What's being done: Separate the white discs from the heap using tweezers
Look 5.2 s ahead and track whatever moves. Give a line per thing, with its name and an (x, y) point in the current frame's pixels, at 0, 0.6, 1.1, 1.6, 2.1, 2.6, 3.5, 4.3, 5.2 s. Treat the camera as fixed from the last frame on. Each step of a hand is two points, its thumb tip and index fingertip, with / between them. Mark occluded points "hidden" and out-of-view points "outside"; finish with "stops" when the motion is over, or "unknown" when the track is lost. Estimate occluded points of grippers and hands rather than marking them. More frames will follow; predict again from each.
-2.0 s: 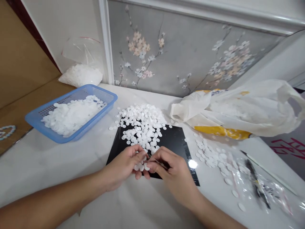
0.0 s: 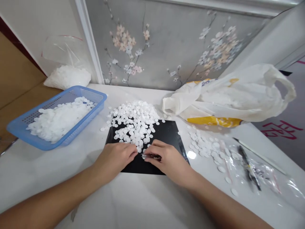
metal tweezers: (153, 156) (157, 155) (160, 153) (162, 154) (161, 151) (160, 154) (164, 147) (164, 149) (158, 150)
left hand: (134, 151)/(132, 155) (139, 154)/(141, 153) (139, 167)/(138, 165) (142, 161)/(145, 158) (144, 157)/(140, 158) (143, 155)/(143, 157) (145, 155)/(145, 156) (137, 153)/(139, 158) (140, 166)/(138, 162)
right hand: (148, 158)/(145, 159) (152, 158)/(153, 156) (156, 157)/(155, 156) (157, 162)/(158, 158) (157, 151)/(158, 157) (155, 158)/(155, 158) (159, 148)/(157, 152) (158, 153)/(158, 155) (155, 155)/(154, 156)

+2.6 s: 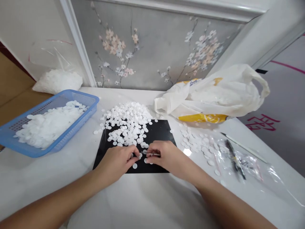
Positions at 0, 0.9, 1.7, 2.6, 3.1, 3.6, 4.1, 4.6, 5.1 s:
metal tweezers: (153, 154) (157, 146) (157, 148) (152, 149) (155, 149) (148, 163) (152, 144) (146, 156) (144, 158)
handful of white discs: hidden hidden hidden hidden hidden (121, 161) (121, 161) (114, 155) (108, 151)
left hand: (136, 156)/(137, 158) (138, 156)/(139, 156) (131, 155)/(133, 159) (134, 167)/(132, 164) (133, 160)/(129, 165) (132, 149)/(128, 156) (129, 139)/(127, 159) (133, 151)/(132, 160) (117, 143)/(116, 144)
right hand: (149, 158)/(149, 158) (152, 148)/(150, 152) (151, 153)/(152, 155) (148, 155)/(148, 157) (152, 155)/(153, 157) (152, 165)/(150, 168) (140, 151)/(140, 153) (137, 160)/(141, 162) (139, 161)/(140, 163)

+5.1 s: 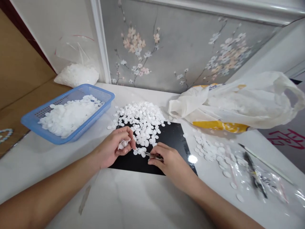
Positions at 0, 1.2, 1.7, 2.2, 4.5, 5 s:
metal tweezers: (156, 156) (158, 152) (162, 154) (157, 146) (179, 153) (173, 162)
handful of white discs: (123, 144) hidden (129, 153) (129, 150) hidden (141, 165)
left hand: (133, 138)/(131, 139) (144, 155)/(144, 157) (139, 150)/(140, 149) (140, 137)/(137, 147) unknown
right hand: (151, 159)/(152, 161) (153, 156)/(154, 158) (160, 161)/(162, 162) (148, 149)/(150, 152) (167, 151)/(173, 153) (155, 158)/(153, 158)

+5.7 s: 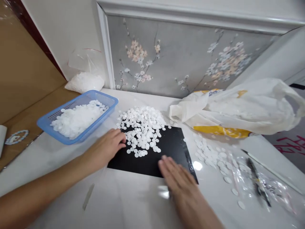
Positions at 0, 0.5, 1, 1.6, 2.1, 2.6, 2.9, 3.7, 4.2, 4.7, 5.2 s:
metal tweezers: (171, 156) (171, 152) (166, 152) (167, 151) (167, 150) (156, 151) (155, 152) (155, 153) (155, 152) (155, 153) (160, 148)
single white disc: hidden (157, 149) (149, 152) (152, 153) (149, 149) (150, 151) (150, 152) (150, 153) (150, 152) (151, 153) (147, 151)
left hand: (123, 141)/(122, 143) (136, 151)/(137, 156) (152, 149)/(147, 148) (150, 145)/(154, 149) (152, 148)/(150, 151) (151, 150)/(152, 150) (153, 150)/(153, 152) (152, 151)/(153, 153) (152, 150)/(154, 152) (152, 151)/(154, 153) (151, 149)/(150, 149)
right hand: (182, 183)/(163, 164) (168, 150)/(157, 151) (153, 153)/(151, 152) (153, 152)/(157, 161) (160, 148)/(156, 151) (159, 155)/(151, 144) (159, 155)/(152, 145) (159, 156)/(152, 147) (159, 156)/(152, 147) (159, 156)/(152, 148) (161, 152)/(154, 144)

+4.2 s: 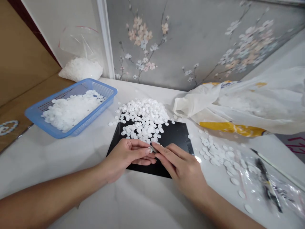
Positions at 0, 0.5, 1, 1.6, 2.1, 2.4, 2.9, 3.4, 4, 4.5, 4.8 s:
metal tweezers: (155, 150) (155, 151) (161, 146) (155, 150) (154, 151) (154, 151) (154, 151) (158, 150) (159, 148) (154, 153) (154, 154)

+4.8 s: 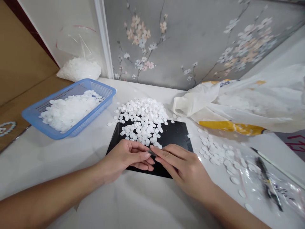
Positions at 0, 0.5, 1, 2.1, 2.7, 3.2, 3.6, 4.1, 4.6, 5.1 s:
metal tweezers: (153, 154) (154, 155) (167, 149) (174, 154) (169, 163) (216, 139) (195, 144) (169, 151) (176, 146) (176, 145)
left hand: (153, 154)/(153, 155) (153, 154)/(153, 156) (153, 155)/(155, 153) (151, 154)/(154, 144) (153, 157)/(156, 148) (140, 144)/(145, 146) (142, 150)/(147, 152) (145, 156)/(151, 149) (143, 148)/(147, 149) (146, 150)/(147, 156)
right hand: (160, 158)/(150, 148) (161, 159)/(150, 150) (165, 150)/(155, 141) (159, 150)/(161, 154) (153, 160)/(153, 162) (207, 139)/(210, 144) (206, 139)/(199, 124) (164, 152)/(165, 156) (172, 148)/(169, 150) (171, 148)/(173, 153)

